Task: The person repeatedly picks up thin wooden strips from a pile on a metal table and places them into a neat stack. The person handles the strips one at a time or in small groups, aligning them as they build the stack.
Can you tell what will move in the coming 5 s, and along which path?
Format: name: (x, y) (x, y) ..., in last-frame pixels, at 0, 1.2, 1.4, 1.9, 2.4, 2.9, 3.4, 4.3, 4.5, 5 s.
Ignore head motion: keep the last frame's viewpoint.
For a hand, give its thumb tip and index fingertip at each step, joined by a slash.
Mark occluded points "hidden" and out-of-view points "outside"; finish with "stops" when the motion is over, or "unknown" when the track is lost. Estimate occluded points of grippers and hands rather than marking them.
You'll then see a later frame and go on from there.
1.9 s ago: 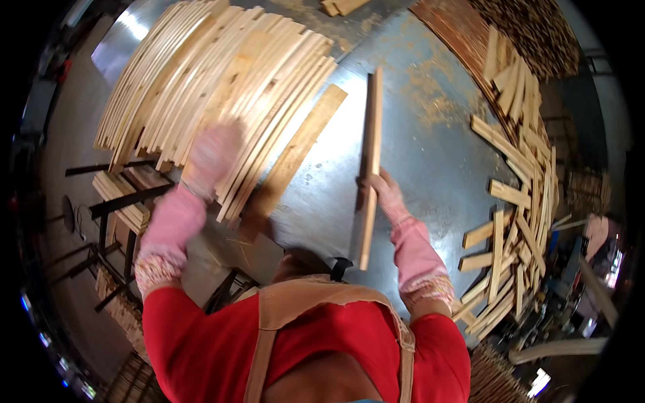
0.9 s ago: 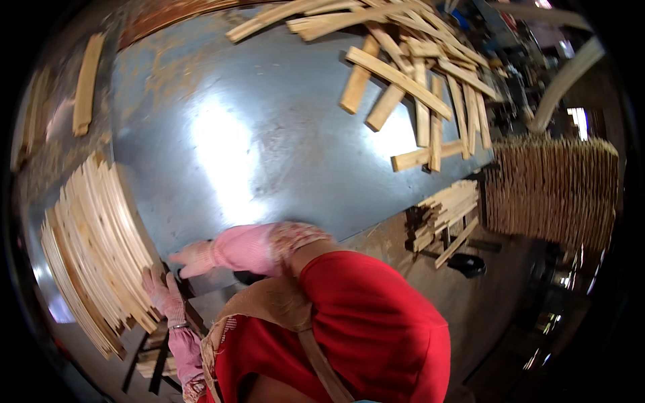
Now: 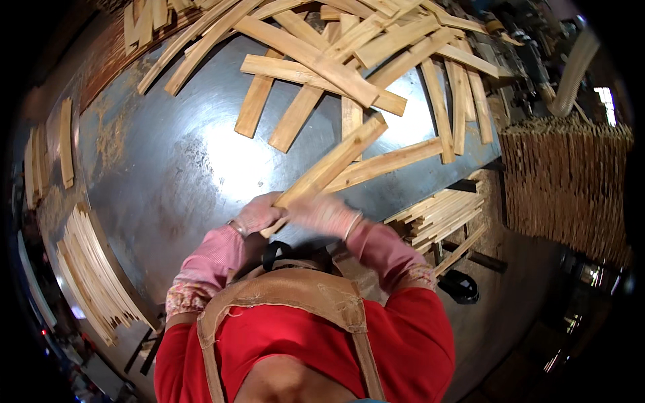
wooden strip: (328, 169) (85, 264) (74, 286) hidden hidden hidden hidden hidden hidden hidden
wooden strip: (322, 83) (137, 233) (125, 237) (111, 238) (80, 155) (62, 138) (62, 138) hidden hidden hidden
wooden strip: hidden hidden hidden hidden (145, 77) (174, 57) (119, 85) (109, 245) (94, 255) (80, 280)
wooden strip: hidden hidden hidden hidden (181, 39) (181, 39) (179, 51) (114, 262) hidden hidden
left hand: (287, 212)/(284, 199) (125, 287)/(120, 282) (105, 304)/(100, 302) (104, 300)/(98, 298) (98, 184)/(104, 184) (110, 119)/(105, 110) (157, 102)/(153, 87) (146, 309)/(140, 305) (123, 305)/(111, 301) (94, 296)/(93, 297)
right hand: (291, 219)/(301, 212) (158, 238)/(156, 235) (145, 246)/(143, 236) (131, 248)/(129, 238) (125, 192)/(132, 184) (235, 72)/(238, 45) (173, 93)/(181, 96) (116, 227)/(123, 237) (101, 233)/(109, 245) (114, 248)/(114, 232)

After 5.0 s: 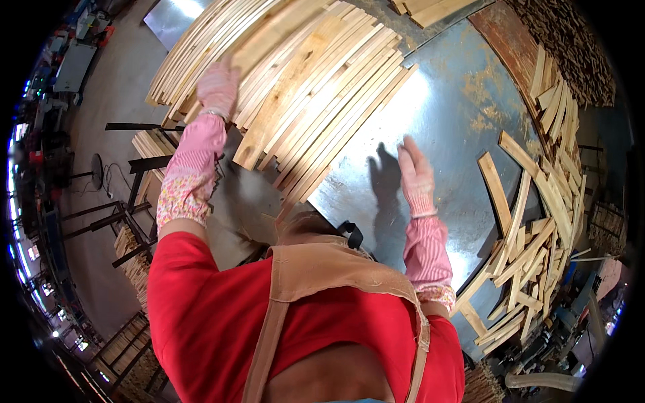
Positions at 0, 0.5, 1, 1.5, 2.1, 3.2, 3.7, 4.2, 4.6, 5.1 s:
wooden strip: (264, 38) (222, 71) hidden hidden hidden hidden hidden hidden hidden hidden
small bunch of wooden strips: hidden hidden hidden (513, 208) (464, 194) (445, 238) (447, 214) (452, 228) (458, 228) (461, 227)
left hand: (238, 69)/(230, 64) (280, 108)/(271, 87) (230, 68)/(235, 61) (346, 108)/(347, 84) (449, 236)/(446, 226) (440, 257)/(436, 252) (438, 247)/(434, 230) (447, 256)/(440, 255) (455, 257)/(451, 253) (457, 257)/(452, 255)
right hand: (401, 154)/(408, 140) (411, 207)/(411, 201) (403, 221)/(406, 215) (486, 259)/(507, 258) (492, 235)/(503, 222) (467, 259)/(463, 251) (465, 313)/(462, 322) (461, 261)/(462, 249) (488, 265)/(489, 260) (491, 285)/(503, 286)

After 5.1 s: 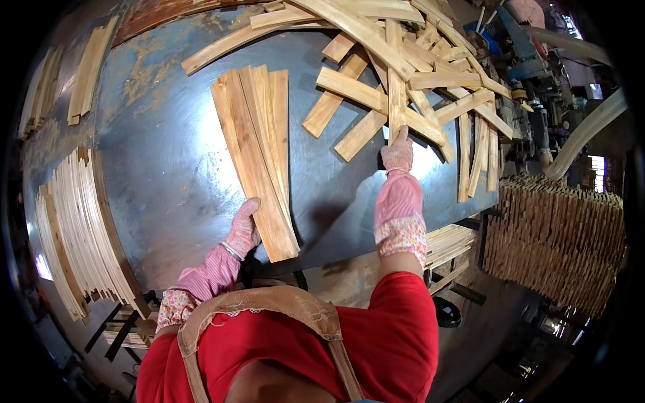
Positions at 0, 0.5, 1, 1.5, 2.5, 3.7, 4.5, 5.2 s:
small bunch of wooden strips: (258, 161) (249, 166) (209, 187) (171, 215) (128, 243) (118, 218) (118, 218) hidden
wooden strip: hidden hidden hidden hidden hidden (178, 187) (131, 208) hidden
left hand: (256, 200)/(271, 194) (241, 203)/(264, 196) (201, 228)/(213, 224) (164, 260)/(188, 240) (110, 235)/(107, 223) (169, 278)/(163, 266) (157, 272)/(130, 252) (150, 286)/(124, 263)
right hand: (384, 146)/(401, 130) (288, 225)/(296, 221) (316, 111)/(306, 109) (199, 238)/(207, 225) (129, 246)/(134, 242) (174, 204)/(176, 190) (197, 137)/(199, 119) (261, 27)/(276, 27)

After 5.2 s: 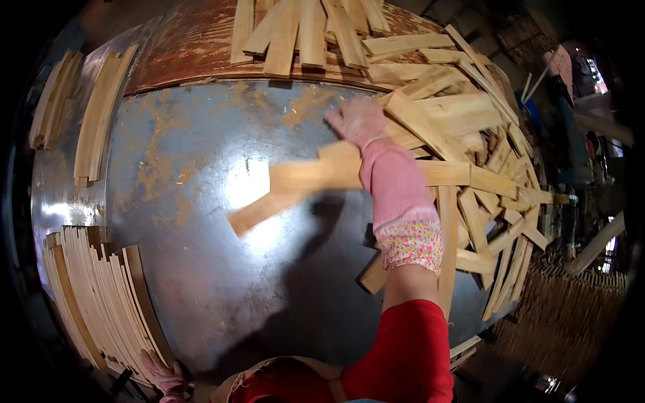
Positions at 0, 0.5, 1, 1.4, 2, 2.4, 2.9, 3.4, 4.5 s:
wooden strip: (447, 242) (447, 242) (334, 265) (302, 296) (254, 326) (254, 326) (254, 326) (252, 311) hidden
wooden strip: hidden hidden (447, 303) (448, 282) (351, 364) (243, 345) (152, 305) hidden hidden
long wooden strip: hidden (424, 219) (424, 219) (424, 219) (424, 219) (424, 219) (303, 175) (211, 310) (155, 299)
pair of wooden strips: hidden hidden (305, 294) (305, 294) (305, 294) (305, 294) (305, 294) (305, 294) (320, 261)
left hand: (172, 367)/(147, 349) (170, 352)/(145, 336) (309, 309)/(296, 286) (294, 312)/(290, 299) (195, 345)/(178, 333) (269, 368)/(267, 349) (179, 355)/(154, 346) (218, 348)/(225, 324) (196, 361)/(176, 353)
right hand: (328, 120)/(345, 119) (376, 277)/(365, 280) (293, 340)/(294, 329) (424, 332)/(450, 315) (354, 376)/(339, 358) (275, 369)/(273, 352) (279, 197)/(297, 189) (239, 322)/(255, 304) (333, 279)/(359, 259)

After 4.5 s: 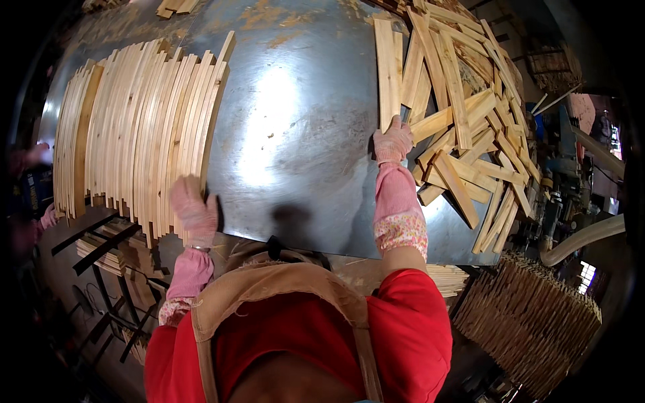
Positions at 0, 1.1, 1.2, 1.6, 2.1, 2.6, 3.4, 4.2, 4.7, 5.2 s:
pair of wooden strips: (388, 79) (326, 137) (328, 135) (332, 142) (261, 105) (176, 122) (312, 131) (490, 284) (456, 270) hidden
wooden strip: (457, 189) (457, 189) (457, 189) (453, 177) (394, 149) (217, 120) (216, 123) hidden hidden hidden
left hand: (214, 194)/(198, 175) (305, 180)/(299, 166) (310, 176)/(309, 170) (300, 182)/(304, 174) (237, 183)/(214, 157) (202, 192)/(199, 165) (243, 200)/(244, 164) (426, 286)/(436, 264) (406, 276)/(407, 263) (431, 211)/(433, 197)
right hand: (373, 130)/(395, 121) (314, 191)/(316, 172) (341, 189)/(346, 171) (445, 188)/(459, 170) (388, 157)/(401, 134) (224, 118)/(233, 119) (402, 75)/(388, 75) (444, 263)/(443, 258) (447, 267)/(442, 268) (411, 275)/(409, 271)

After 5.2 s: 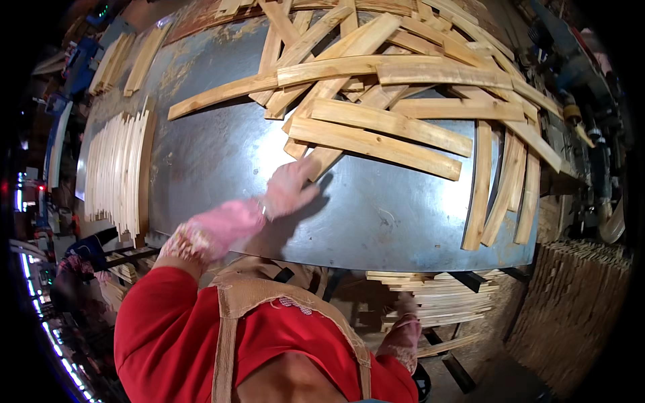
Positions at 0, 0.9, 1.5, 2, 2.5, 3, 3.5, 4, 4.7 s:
wooden strip: (393, 123) (303, 160) (155, 178) hidden hidden hidden hidden hidden hidden
wooden strip: (375, 146) (309, 184) (186, 166) hidden hidden hidden hidden hidden hidden
large bundle of wooden strips: (129, 171) (129, 171) (129, 171) (135, 179) (162, 166) (104, 120) (119, 180) (133, 181) (133, 175)
left hand: (321, 191)/(321, 171) (245, 216)/(248, 189) (154, 227)/(149, 221) (124, 216)/(130, 223) (143, 169)/(146, 169) (77, 148)/(78, 137) (103, 195)/(93, 186) (126, 219)/(126, 211) (146, 228)/(147, 227)
right hand: (401, 295)/(401, 290) (289, 192)/(295, 185) (175, 182)/(182, 179) (164, 164)/(179, 151) (178, 131)/(190, 118) (108, 91)/(116, 78) (153, 171)/(165, 156) (183, 206)/(180, 185) (161, 188)/(184, 173)

